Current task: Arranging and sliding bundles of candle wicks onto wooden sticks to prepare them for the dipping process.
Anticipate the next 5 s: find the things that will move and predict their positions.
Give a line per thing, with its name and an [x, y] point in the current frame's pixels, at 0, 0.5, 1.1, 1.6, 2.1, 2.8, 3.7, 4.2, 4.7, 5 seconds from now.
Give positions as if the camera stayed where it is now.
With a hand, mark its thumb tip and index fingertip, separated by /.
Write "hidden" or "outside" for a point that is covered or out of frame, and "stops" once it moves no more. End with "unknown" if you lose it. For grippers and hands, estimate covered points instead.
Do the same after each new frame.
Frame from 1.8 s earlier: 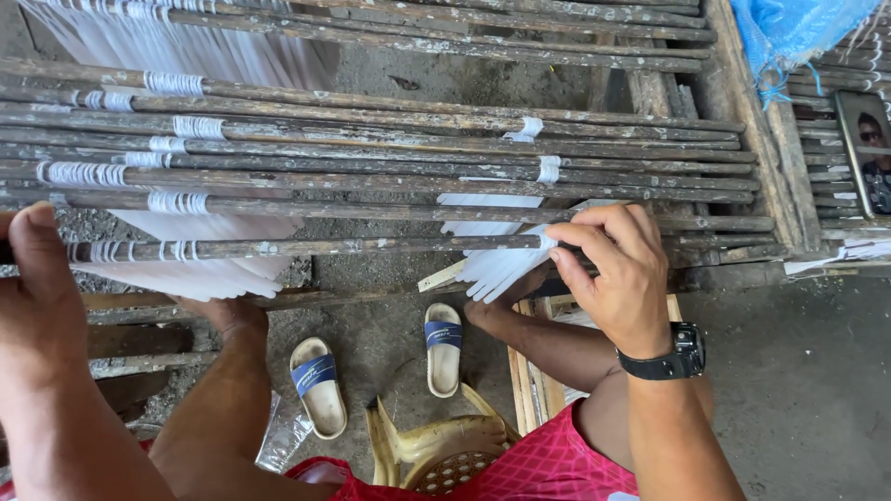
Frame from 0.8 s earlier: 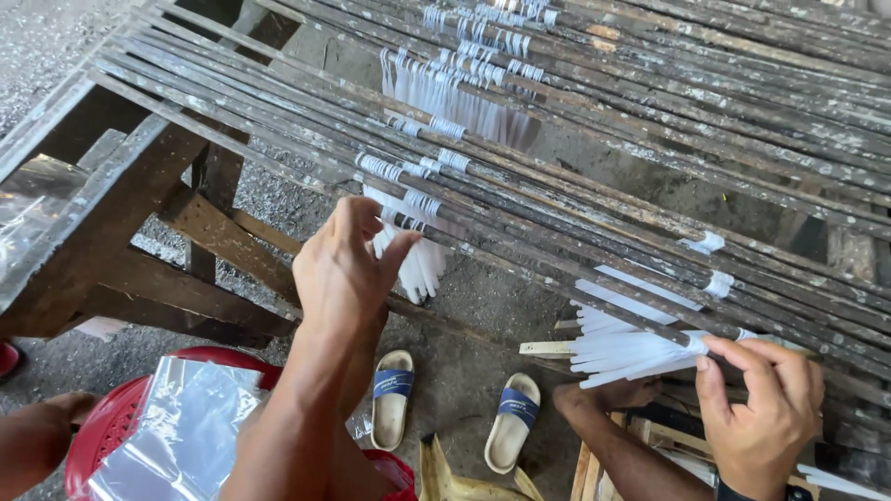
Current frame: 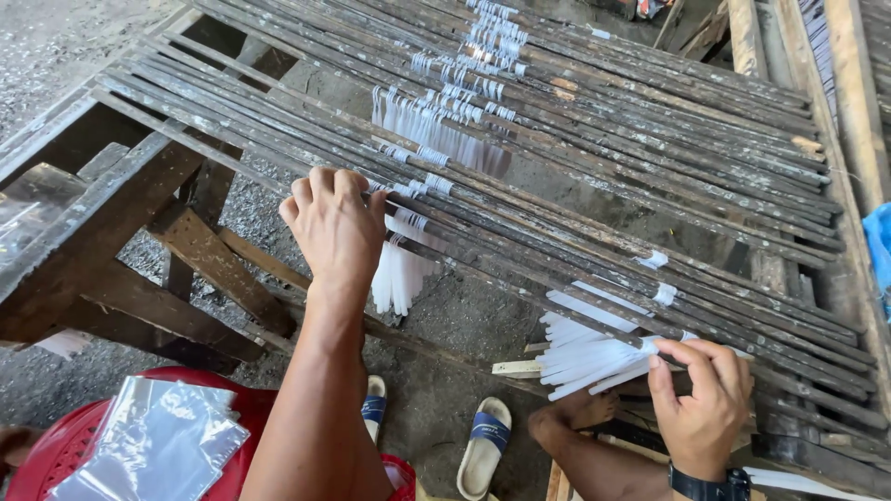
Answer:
wooden stick with two candle bundles: [452, 264] [465, 266] [496, 273] [496, 285] [464, 263] [458, 304] [451, 313] stops
left hand: [384, 196]/[359, 189] [403, 244]/[362, 224] [432, 189]/[413, 195] [449, 178]/[435, 187] [403, 222]/[388, 216] [403, 327]/[383, 312] stops
right hand: [658, 353]/[658, 343] [666, 358]/[662, 345] [724, 324]/[714, 317] [807, 367]/[779, 355] outside [644, 395]/[660, 392] [645, 393]/[653, 414] [639, 393]/[650, 415] [642, 394]/[652, 404] [639, 395]/[651, 415]

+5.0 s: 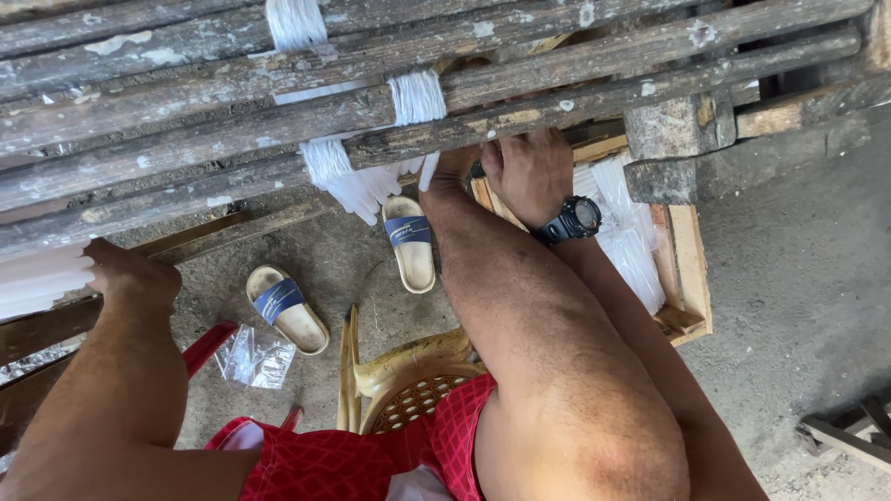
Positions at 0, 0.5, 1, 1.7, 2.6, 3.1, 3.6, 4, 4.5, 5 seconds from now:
wooden stick with two candle bundles: [216, 189] [213, 191] [208, 193] [207, 193] [207, 193] [207, 188] [209, 182] [215, 161] [2, 233] outside
left hand: [156, 265]/[109, 260] [157, 278]/[103, 260] [161, 280]/[116, 274] [157, 280]/[105, 260] [158, 275]/[104, 258] [160, 277]/[105, 253] [154, 270]/[95, 244] [160, 273]/[90, 243] outside unknown
right hand: [486, 144]/[511, 158] [481, 145]/[506, 141] [480, 149]/[500, 149] [483, 150]/[499, 151] [477, 147]/[496, 152] [477, 151]/[494, 146] [477, 152]/[491, 139] [485, 174]/[472, 137] [576, 243]/[579, 221] [795, 430]/[735, 398]

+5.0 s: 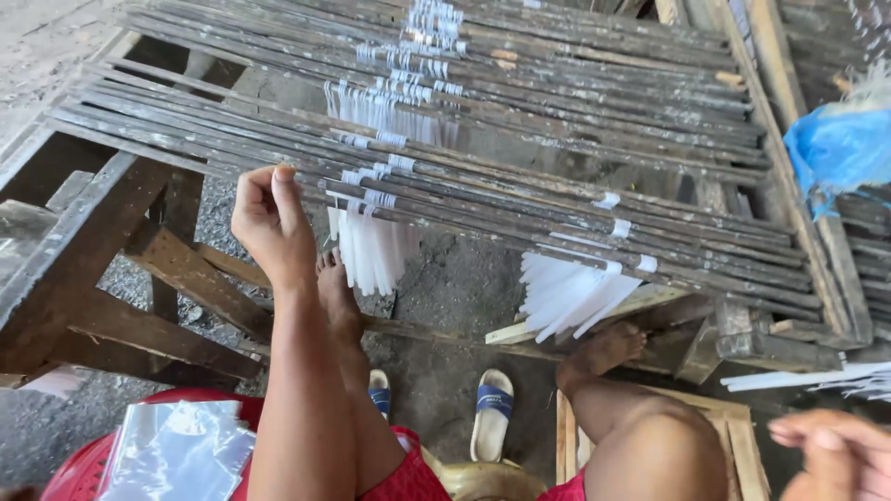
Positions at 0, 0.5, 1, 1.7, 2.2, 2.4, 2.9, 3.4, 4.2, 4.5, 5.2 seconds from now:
wooden stick with two candle bundles: [439, 227] [452, 237] [453, 245] [476, 248] stops
brown wooden stick with hanging candles: hidden hidden hidden [500, 97] [500, 97] [500, 97] [500, 97] [500, 97] [482, 122] [490, 121] [510, 100]
dark wooden stick with hanging candles: [439, 116] [439, 116] [439, 116] [439, 116] [439, 116] [444, 136] [431, 143] [430, 151] [434, 151] [445, 153] [456, 127]
dark wooden stick with hanging candles: hidden hidden hidden [503, 102] [503, 102] [503, 102] [503, 102] [503, 102] [489, 121] [496, 119] [522, 100]
left hand: [281, 167]/[291, 185] [301, 150]/[315, 162] [328, 182]/[318, 201] [392, 153]/[378, 165] [386, 114]/[408, 95] [391, 121]/[401, 101] [333, 89]/[341, 88] [336, 110]/[345, 87] [377, 132]/[366, 99] [393, 133]/[412, 90] [407, 93]/[439, 89]
right hand: [823, 426]/[797, 424] [453, 335]/[466, 335] [488, 421]/[461, 368] [510, 414]/[495, 373] [493, 390]/[498, 370] [485, 393]/[490, 369] [459, 391]/[458, 375] [457, 394]/[459, 379] [455, 379]/[464, 374] [452, 381]/[464, 373] [479, 376]/[482, 348]

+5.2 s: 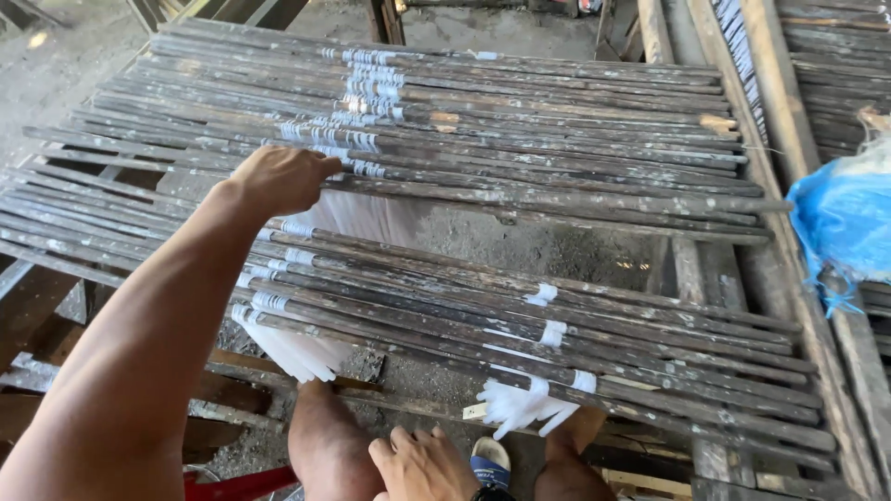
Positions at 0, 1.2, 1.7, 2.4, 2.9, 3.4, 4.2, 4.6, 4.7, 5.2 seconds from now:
brown wooden stick with hanging candles: [390, 185] hidden outside [199, 475] [438, 452] [434, 394] [397, 333] [349, 349] [350, 348] [373, 348]
dark wooden stick with hanging candles: [390, 193] hidden outside [215, 449] [417, 454] [404, 404] [383, 342] [338, 366] [339, 366] [359, 361]
dark wooden stick with hanging candles: [390, 189] hidden outside [212, 453] [419, 446] [410, 395] [384, 333] [345, 355] [344, 359] [362, 353]
right hand: [376, 500]/[389, 461] [408, 458]/[409, 427] outside/[511, 416] outside/[489, 413] [504, 452]/[480, 421] [552, 421]/[527, 396] [552, 339]/[532, 332] [548, 377]/[529, 357] [551, 378]/[530, 361] [556, 385]/[555, 382]

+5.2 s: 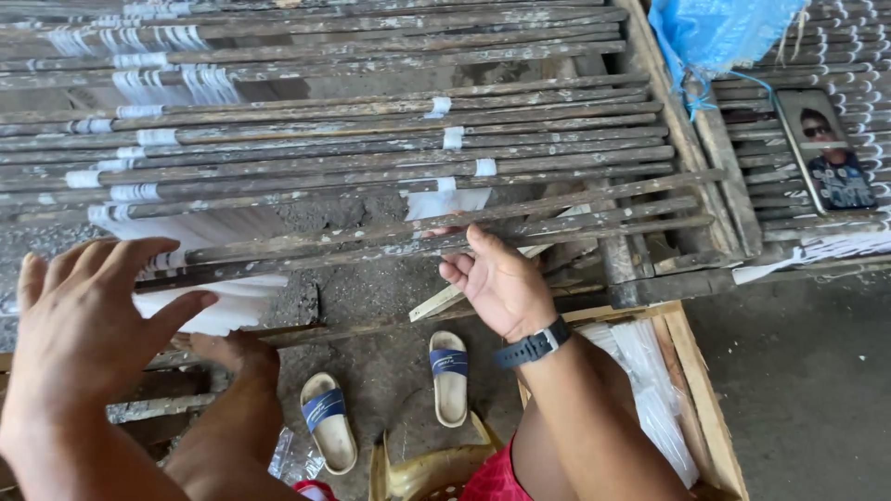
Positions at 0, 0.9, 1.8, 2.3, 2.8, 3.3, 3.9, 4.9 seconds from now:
brown wooden stick with hanging candles: [271, 246] [212, 260] [261, 261] [227, 265] [147, 267] [147, 227] [119, 223] [219, 173]
dark wooden stick with hanging candles: [265, 269] [231, 288] [258, 299] [228, 301] [158, 297] [150, 316] [274, 307] [274, 307]
dark wooden stick with hanging candles: [267, 263] [236, 275] [259, 276] [230, 285] [177, 271] [173, 263] [276, 293] [276, 293]
left hand: [211, 301]/[169, 242] [166, 270]/[100, 252] [131, 280]/[110, 264] [134, 277]/[94, 265] outside [3, 279]/outside outside outside/[10, 287]
right hand: [473, 236]/[471, 234] [489, 247]/[479, 239] [490, 257]/[476, 244] [436, 303]/[415, 302] [307, 292]/[295, 275] [256, 218]/[249, 208] [235, 217]/[230, 205] [242, 219]/[263, 202]

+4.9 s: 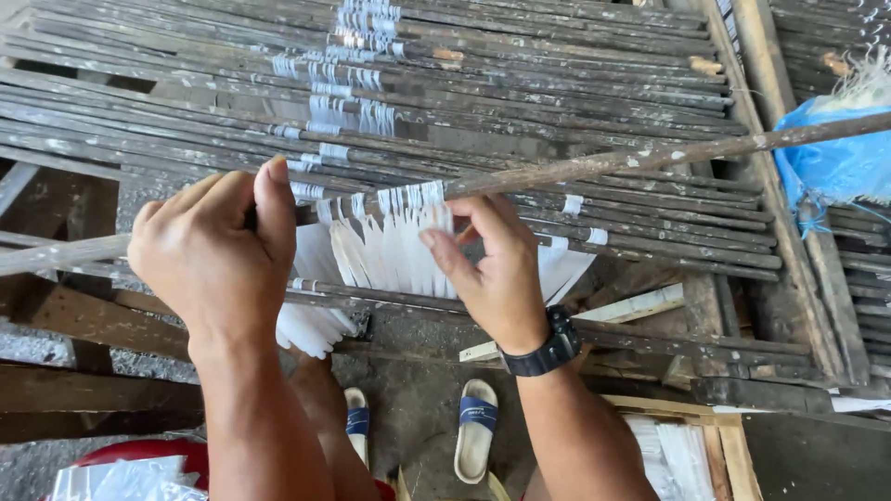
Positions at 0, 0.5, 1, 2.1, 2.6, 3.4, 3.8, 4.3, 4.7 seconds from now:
brown wooden stick with hanging candles: [418, 195] [437, 195] [440, 198] [429, 193] [438, 192] stops
small bundle of white candles: [437, 237] [489, 246] [483, 250] [522, 247] [512, 245] [495, 237] [506, 229] [503, 236] [516, 232]
left hand: [270, 156]/[253, 245] [280, 155]/[257, 248] [285, 155]/[257, 248] [268, 162]/[239, 255] stops
right hand: [428, 234]/[445, 224] [472, 238]/[479, 223] [482, 246]/[471, 225] [529, 234]/[508, 203] [528, 237]/[516, 211] [521, 219]/[521, 212] [524, 219]/[527, 214] [526, 218]/[526, 214] [542, 213]/[543, 209]

